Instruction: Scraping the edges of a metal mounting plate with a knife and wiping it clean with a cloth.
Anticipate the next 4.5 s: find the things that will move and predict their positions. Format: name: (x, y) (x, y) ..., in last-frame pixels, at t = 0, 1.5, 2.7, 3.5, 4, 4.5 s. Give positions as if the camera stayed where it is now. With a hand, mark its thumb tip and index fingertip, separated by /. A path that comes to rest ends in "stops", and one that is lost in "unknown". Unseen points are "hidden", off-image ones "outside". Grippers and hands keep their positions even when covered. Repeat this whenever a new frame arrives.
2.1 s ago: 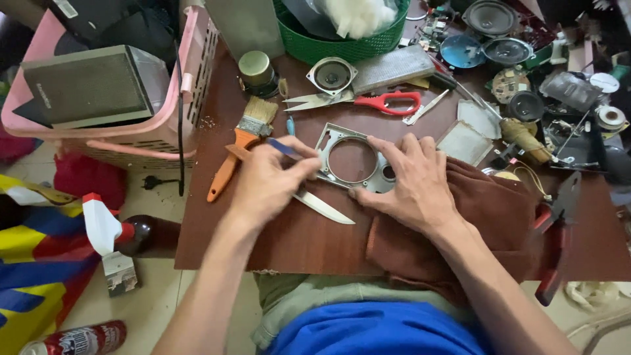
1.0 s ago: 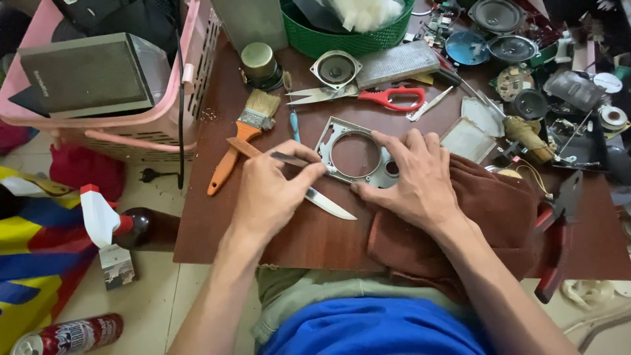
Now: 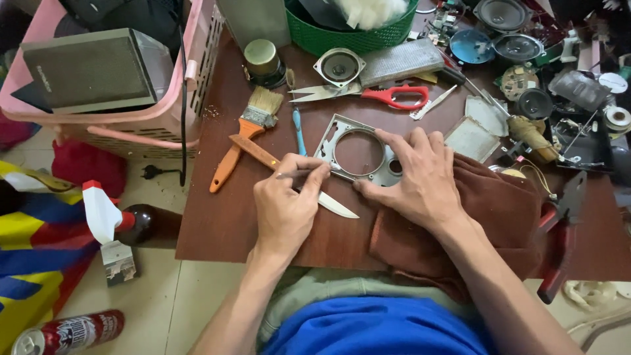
thin dark scraping blade: (301, 173) (307, 176) (305, 188) (304, 181) (304, 168) (310, 157)
left hand: (328, 165)/(327, 168) (326, 166)/(327, 167) (333, 178)/(330, 179) (329, 175)/(333, 168) (321, 153)/(329, 151) (329, 143)/(336, 143)

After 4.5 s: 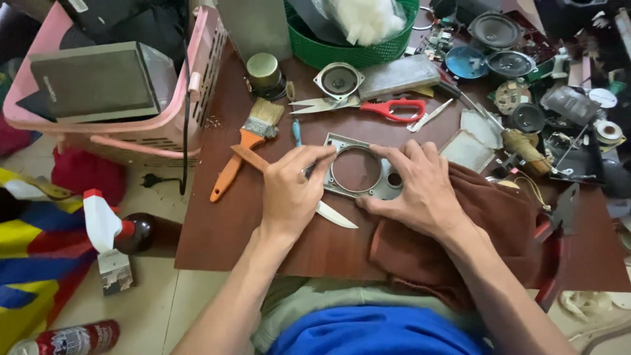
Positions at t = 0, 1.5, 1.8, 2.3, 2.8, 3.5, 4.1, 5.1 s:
thin dark scraping blade: (313, 168) (314, 171) (317, 168) (310, 175) (301, 166) (295, 157) (292, 164) (315, 121)
left hand: (331, 154)/(338, 154) (329, 157)/(338, 157) (333, 156)/(343, 152) (322, 164)/(329, 159) (319, 159)/(321, 153) (313, 150)/(315, 146) (310, 162)/(313, 160) (331, 128)/(334, 124)

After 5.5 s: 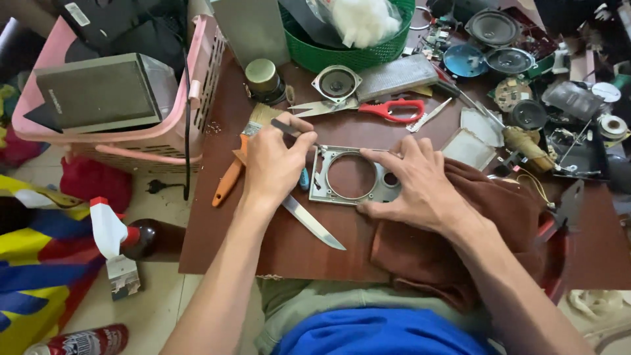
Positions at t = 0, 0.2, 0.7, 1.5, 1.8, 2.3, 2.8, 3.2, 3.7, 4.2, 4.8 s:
gray metal mounting plate: (357, 176) (358, 172) (368, 158) (368, 159) (368, 158) (367, 159) (370, 157) (370, 154) stops
thin dark scraping blade: (291, 131) (288, 137) (301, 178) (303, 193) (303, 195) (300, 191) (321, 185) (321, 184) (320, 181) (320, 200) (319, 195)
knife with wooden handle: (289, 201) (268, 185) stops
brown cloth: (483, 215) (483, 215) (458, 211) stops
left hand: (312, 138)/(314, 135) (308, 143)/(310, 140) (322, 178)/(322, 172) (322, 187)/(329, 182) (322, 188)/(327, 183) (318, 184)/(322, 179) (334, 171)/(340, 170) (332, 169)/(338, 170) (331, 170)/(334, 168) (327, 185)/(334, 185) (328, 182)/(334, 180)
right hand: (361, 209)/(363, 154) (372, 203)/(371, 139) (348, 187)/(354, 160) (340, 192)/(347, 169) (336, 197)/(335, 181) (339, 193)/(352, 164) (344, 189)/(352, 178) stops

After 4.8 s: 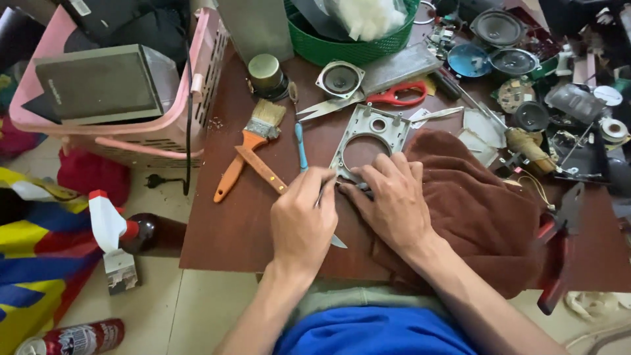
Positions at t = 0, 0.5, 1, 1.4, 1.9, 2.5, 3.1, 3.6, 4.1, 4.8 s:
thin dark scraping blade: (321, 192) (318, 195) (317, 178) (288, 161) (288, 164) (316, 184) (323, 171) (320, 166) (322, 163) (319, 172)
left hand: (330, 180)/(337, 178) (329, 184)/(332, 183) (332, 168)/(332, 166) (312, 169)/(311, 168) (311, 169)/(313, 162) (329, 181)/(331, 176) (332, 162)/(334, 159) (333, 159)/(333, 157) (336, 154)/(335, 154) (336, 164)/(335, 161)
right hand: (346, 187)/(353, 173) (344, 188)/(351, 174) (342, 188)/(352, 175) (342, 188)/(351, 174) (343, 187)/(351, 174) (345, 192)/(352, 176) (348, 202)/(350, 186) stops

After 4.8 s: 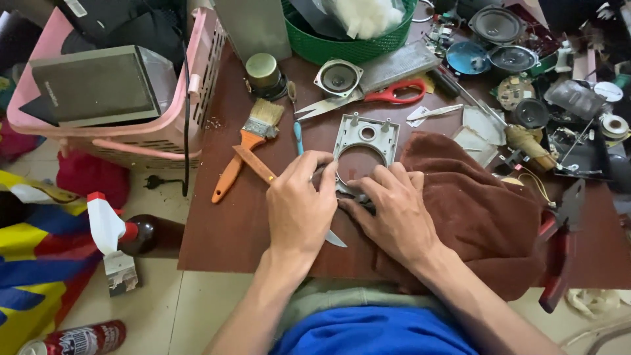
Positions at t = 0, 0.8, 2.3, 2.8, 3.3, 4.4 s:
thin dark scraping blade: (318, 173) (324, 176) (320, 167) (317, 160) (297, 156) (287, 164)
left hand: (335, 165)/(334, 162) (336, 165)/(341, 163) (332, 158)/(338, 154) (332, 151)/(333, 149) (322, 144)/(323, 141) (308, 148)/(310, 147)
right hand: (346, 204)/(350, 189) (348, 204)/(349, 188) (347, 205)/(349, 188) (345, 199)/(348, 182) (347, 190)/(355, 171) (358, 185)/(360, 170)

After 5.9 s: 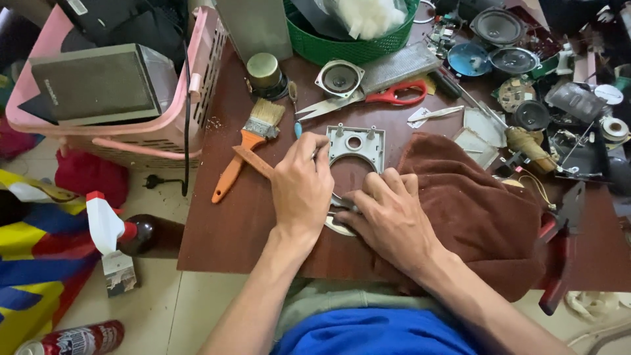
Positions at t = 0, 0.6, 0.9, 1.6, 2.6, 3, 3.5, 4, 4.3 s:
thin dark scraping blade: (317, 154) (317, 153) (321, 159) (319, 171) (319, 178) (315, 175) (313, 171) (312, 165) (301, 170)
left hand: (324, 146)/(328, 143) (325, 141)/(328, 139) (325, 148)/(331, 144) (324, 157)/(328, 150) (327, 164)/(329, 159) (324, 163)/(326, 158) (322, 162)/(326, 156) (322, 154)/(326, 149) (319, 155)/(321, 150)
right hand: (337, 213)/(349, 198) (337, 211)/(351, 198) (337, 212)/(350, 197) (339, 215)/(353, 202) (339, 212)/(349, 198) (339, 212)/(349, 199) (339, 214)/(347, 198) (340, 213)/(348, 199) (340, 216)/(344, 184)

